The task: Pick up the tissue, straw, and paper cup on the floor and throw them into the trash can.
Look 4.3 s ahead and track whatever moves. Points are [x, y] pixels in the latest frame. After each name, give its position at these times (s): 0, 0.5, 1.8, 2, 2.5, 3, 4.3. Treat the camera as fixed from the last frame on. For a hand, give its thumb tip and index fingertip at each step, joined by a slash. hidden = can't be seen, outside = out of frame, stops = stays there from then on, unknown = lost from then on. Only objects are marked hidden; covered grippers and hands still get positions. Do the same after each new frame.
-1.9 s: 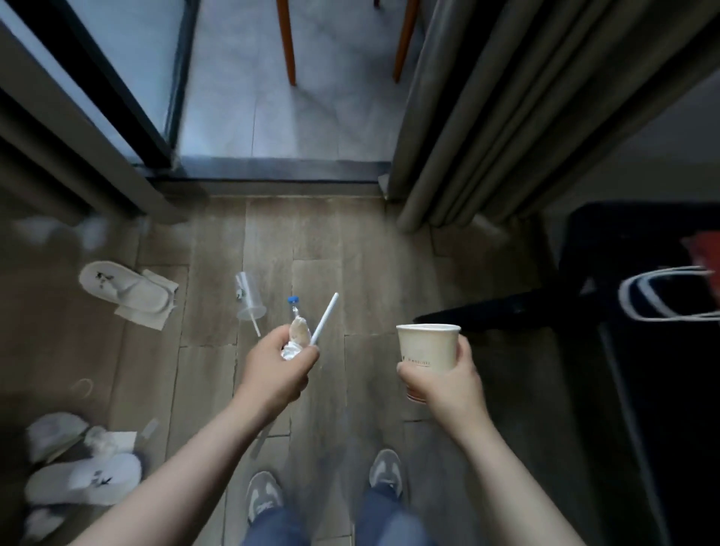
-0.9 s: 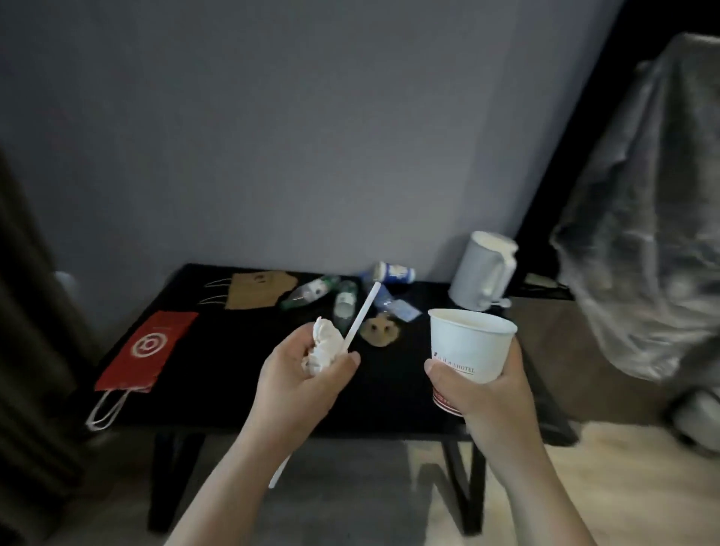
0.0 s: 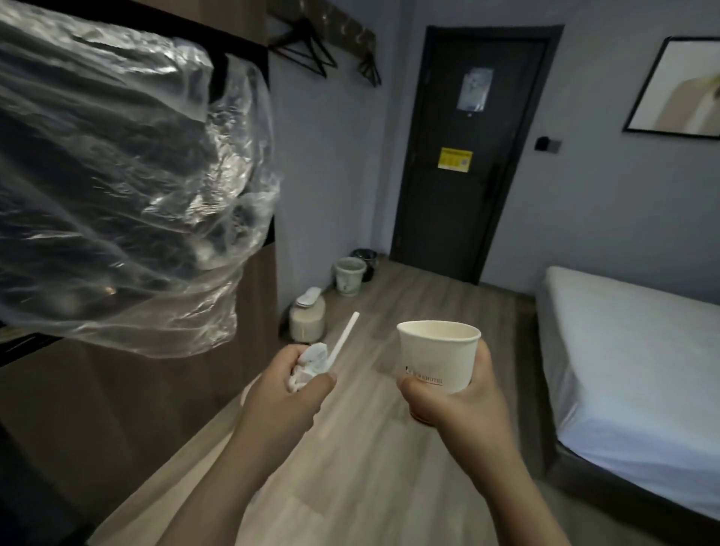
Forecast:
white paper cup: [436, 358] [404, 274] [392, 202] [390, 205] [382, 202] [373, 215] [355, 267]
crumpled tissue and white straw: [314, 364] [324, 242] [350, 179] [350, 180] [356, 176] [351, 188] [348, 245]
left hand: [335, 381]/[330, 361] [333, 252]/[333, 251] [352, 185]/[352, 183] [353, 186]/[353, 184] [357, 181]/[357, 179] [354, 189]/[351, 192] [352, 243]/[345, 245]
right hand: [402, 383]/[433, 340] [374, 259]/[385, 239] [378, 185]/[383, 182] [377, 186]/[384, 183] [376, 183]/[383, 182] [367, 193]/[370, 196] [363, 244]/[365, 247]

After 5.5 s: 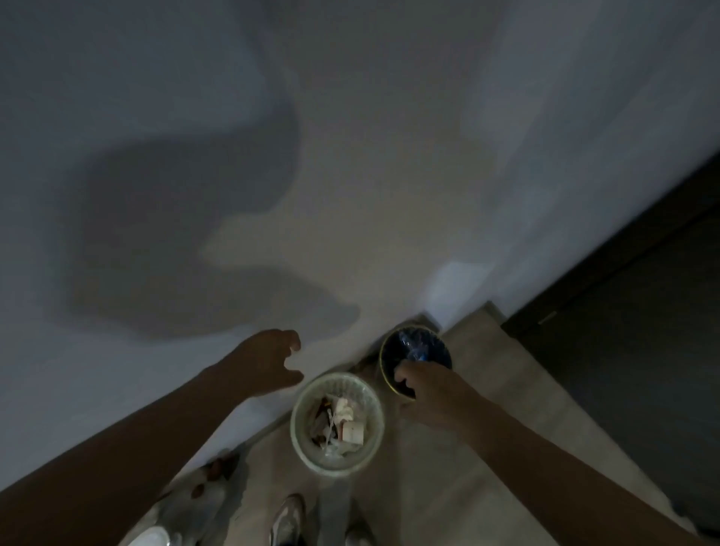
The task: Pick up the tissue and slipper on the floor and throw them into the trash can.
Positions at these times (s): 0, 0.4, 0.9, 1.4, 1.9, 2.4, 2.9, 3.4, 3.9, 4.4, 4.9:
left hand: [304, 373]/[300, 346] [194, 465]/[178, 416] unknown
right hand: [400, 401]/[400, 380] [282, 395]/[256, 347] unknown

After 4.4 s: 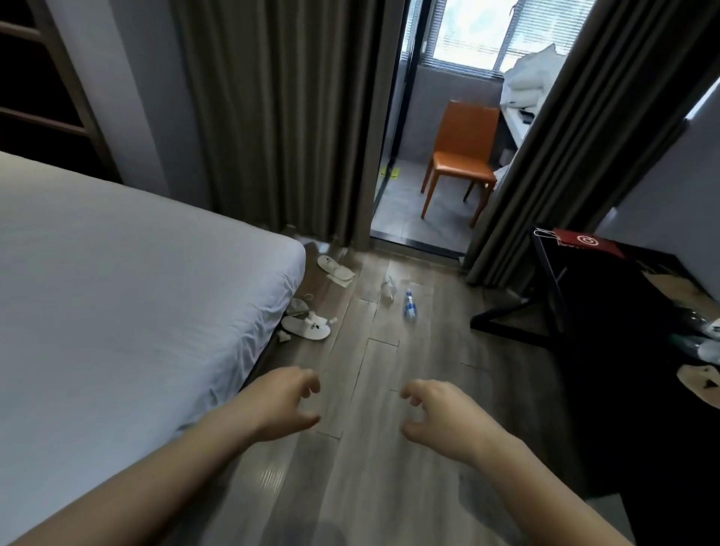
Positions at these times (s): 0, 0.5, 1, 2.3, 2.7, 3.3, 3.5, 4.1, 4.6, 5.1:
white disposable slipper: [306, 326] [306, 326] [306, 326] [306, 326] [306, 326] [306, 326] [308, 327] [305, 330] [319, 313] [335, 304]
left hand: [325, 410]/[323, 385] [349, 300]/[345, 292] [344, 270]/[340, 269] [319, 339]/[315, 338] [315, 339]/[310, 338] [307, 344]/[303, 343] [306, 344]/[302, 343] [304, 345]/[300, 345] [304, 342]/[299, 341] [303, 338]/[292, 331]
right hand: [401, 421]/[399, 386] [400, 299]/[398, 283] [374, 265]/[377, 251] [333, 328]/[332, 311] [331, 331]/[330, 314] [315, 327]/[316, 309] [312, 333]/[309, 310] [312, 335]/[311, 318] [324, 318]/[326, 310] [337, 310]/[341, 307]

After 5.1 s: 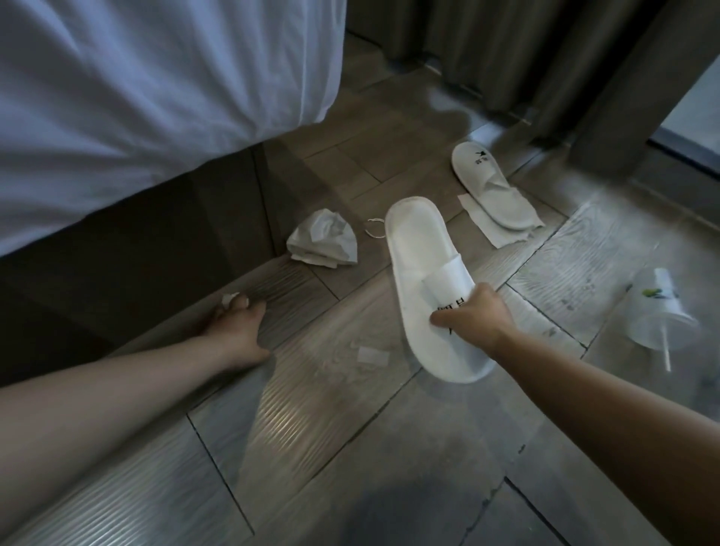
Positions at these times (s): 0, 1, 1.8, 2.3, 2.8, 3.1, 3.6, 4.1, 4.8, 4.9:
white disposable slipper: [436, 289] [457, 274] [455, 286] [445, 310] [449, 317] [454, 313] [461, 313] [458, 317] [462, 312] [464, 313]
large crumpled white tissue wad: [323, 239] [316, 229] [327, 252] [332, 315] [341, 321] [339, 325] [379, 346] [377, 332] [364, 310] [371, 315]
small crumpled white tissue: [232, 301] [311, 337] [311, 337] [300, 357] hidden hidden hidden hidden hidden hidden
left hand: [273, 351]/[263, 306] [385, 270]/[377, 220] [376, 314]/[377, 275] [300, 379]/[347, 302] [339, 353]/[344, 305] [343, 343]/[333, 316] [390, 367]/[377, 319] [382, 337]/[372, 333] [393, 315]/[366, 321] [397, 324]/[375, 321]
right hand: [431, 318]/[452, 309] [448, 295]/[469, 292] [448, 308]/[474, 301] [441, 336]/[472, 317] [447, 345]/[475, 325] [452, 341]/[481, 321] [459, 341]/[490, 322] [458, 344]/[489, 324] [461, 340]/[492, 323] [463, 341]/[493, 323]

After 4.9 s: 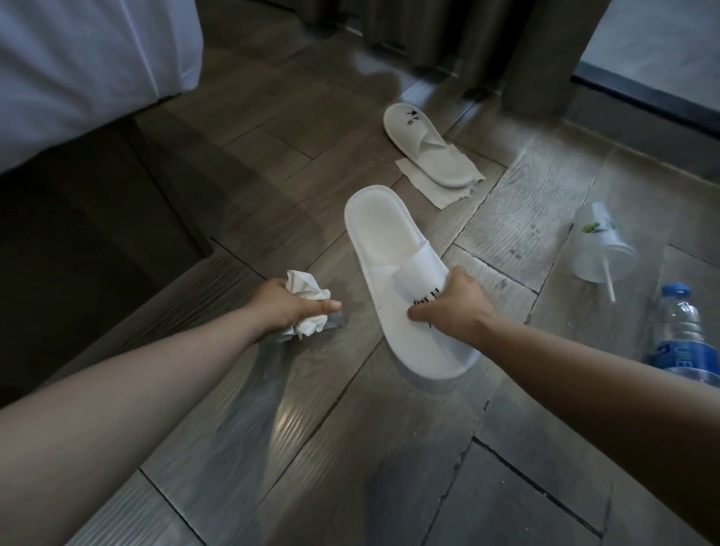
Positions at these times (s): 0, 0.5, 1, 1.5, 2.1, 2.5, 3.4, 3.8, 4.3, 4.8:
white disposable slipper: [407, 281] [407, 288] [406, 285] [418, 255] outside hidden hidden hidden hidden hidden
large crumpled white tissue wad: [306, 302] [312, 310] [317, 312] [295, 280] hidden hidden hidden hidden hidden hidden
left hand: [341, 306]/[318, 307] [337, 313]/[321, 312] [336, 330]/[320, 318] [336, 291]/[320, 290] unknown
right hand: [410, 310]/[438, 286] [410, 317]/[438, 292] [408, 315]/[436, 291] [412, 287]/[434, 277] outside unknown

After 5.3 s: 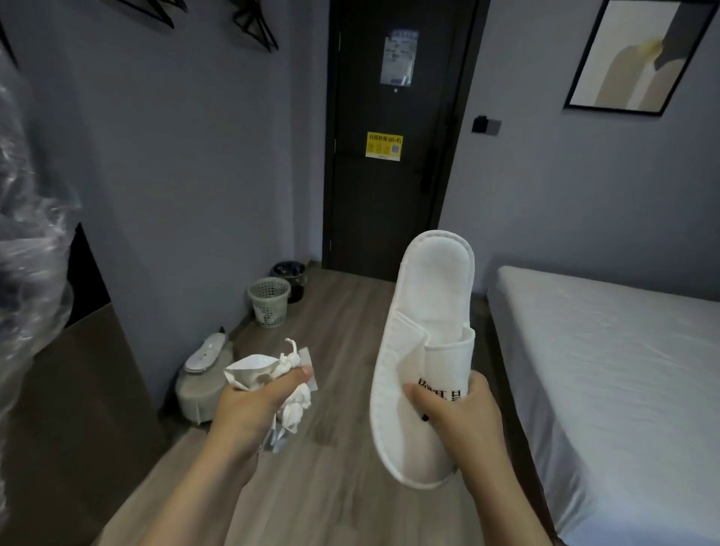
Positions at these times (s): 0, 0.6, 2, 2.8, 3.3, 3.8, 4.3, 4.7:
white disposable slipper: [425, 357] [402, 252] [328, 186] [297, 205] [293, 232] [295, 255] [287, 267] [268, 272]
large crumpled white tissue wad: [271, 385] [318, 256] [286, 196] [263, 214] [266, 250] [266, 269] stops
left hand: [316, 367]/[295, 399] [340, 245]/[334, 262] [293, 190]/[292, 193] [267, 210]/[266, 213] [270, 246]/[266, 253] [270, 267]/[260, 273] [267, 276]/[265, 278] [261, 280]/[260, 279]
right hand: [407, 385]/[436, 377] [395, 264]/[411, 263] [325, 189]/[331, 192] [295, 206]/[301, 207] [293, 233]/[299, 233] [295, 256]/[301, 255] [287, 265]/[294, 267] [270, 269]/[276, 271]

